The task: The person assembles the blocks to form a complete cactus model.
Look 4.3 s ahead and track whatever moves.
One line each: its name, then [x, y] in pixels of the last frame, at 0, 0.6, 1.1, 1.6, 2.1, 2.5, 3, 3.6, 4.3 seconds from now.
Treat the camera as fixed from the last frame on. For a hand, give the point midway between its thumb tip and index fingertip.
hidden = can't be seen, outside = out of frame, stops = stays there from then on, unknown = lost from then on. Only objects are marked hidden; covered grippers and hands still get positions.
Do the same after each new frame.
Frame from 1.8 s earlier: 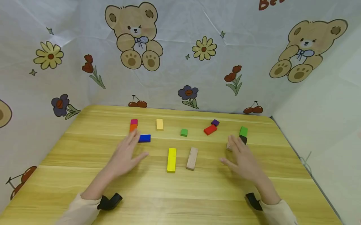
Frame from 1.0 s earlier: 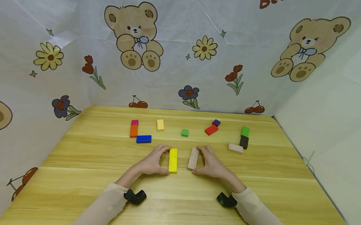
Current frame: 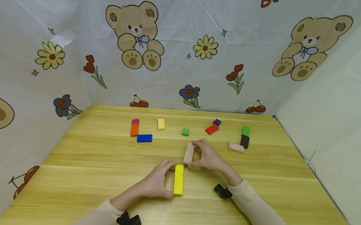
long natural wood block: [189, 154] [183, 156] [181, 157] stops
left hand: [180, 180] [181, 187] [181, 186] [181, 187] [181, 187] [181, 181] [184, 175] unknown
right hand: [192, 154] [186, 157] [185, 156] [183, 156] [183, 157] [186, 151] [189, 131] stops

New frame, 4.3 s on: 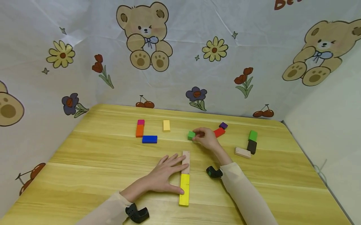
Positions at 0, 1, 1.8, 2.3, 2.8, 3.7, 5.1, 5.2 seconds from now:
small green square block: [191, 135] [188, 146] stops
short natural wood block: [243, 153] [243, 153] [243, 153] [243, 153] [243, 153] [243, 152] [235, 151] [230, 151]
right hand: [195, 135] [191, 147] [191, 148] [197, 143] [239, 146] [252, 154] [243, 153] [239, 153]

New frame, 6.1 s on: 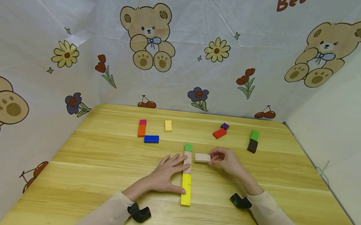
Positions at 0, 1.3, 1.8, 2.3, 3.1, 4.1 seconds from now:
right hand: [211, 159] [208, 162] [210, 160] [249, 138] [259, 147] [258, 147]

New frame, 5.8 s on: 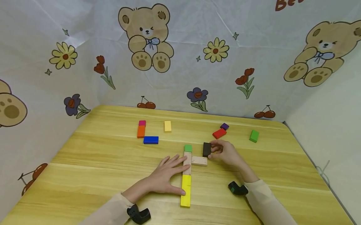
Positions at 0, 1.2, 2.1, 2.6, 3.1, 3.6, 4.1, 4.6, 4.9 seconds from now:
red block: [219, 133] [219, 133] [219, 133] [219, 133] [219, 133] [218, 133] [210, 135] [208, 138] [207, 138]
right hand: [212, 150] [211, 152] [210, 152] [223, 135] [225, 134] [224, 134] [215, 135] [214, 138] [213, 139]

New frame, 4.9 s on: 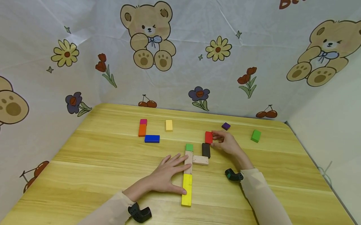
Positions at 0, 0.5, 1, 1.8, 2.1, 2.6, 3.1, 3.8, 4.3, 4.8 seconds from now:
right hand: [214, 138] [214, 138] [213, 139] [213, 139] [213, 139] [213, 135] [208, 146] [207, 149] [207, 150] unknown

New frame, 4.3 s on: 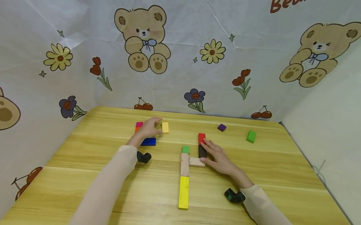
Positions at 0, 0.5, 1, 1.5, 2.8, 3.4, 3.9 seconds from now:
short pale yellow block: [165, 128] [165, 127] [183, 133] [187, 138] stops
left hand: [164, 126] [166, 127] [184, 133] [188, 138] [187, 140] [186, 148] [189, 170]

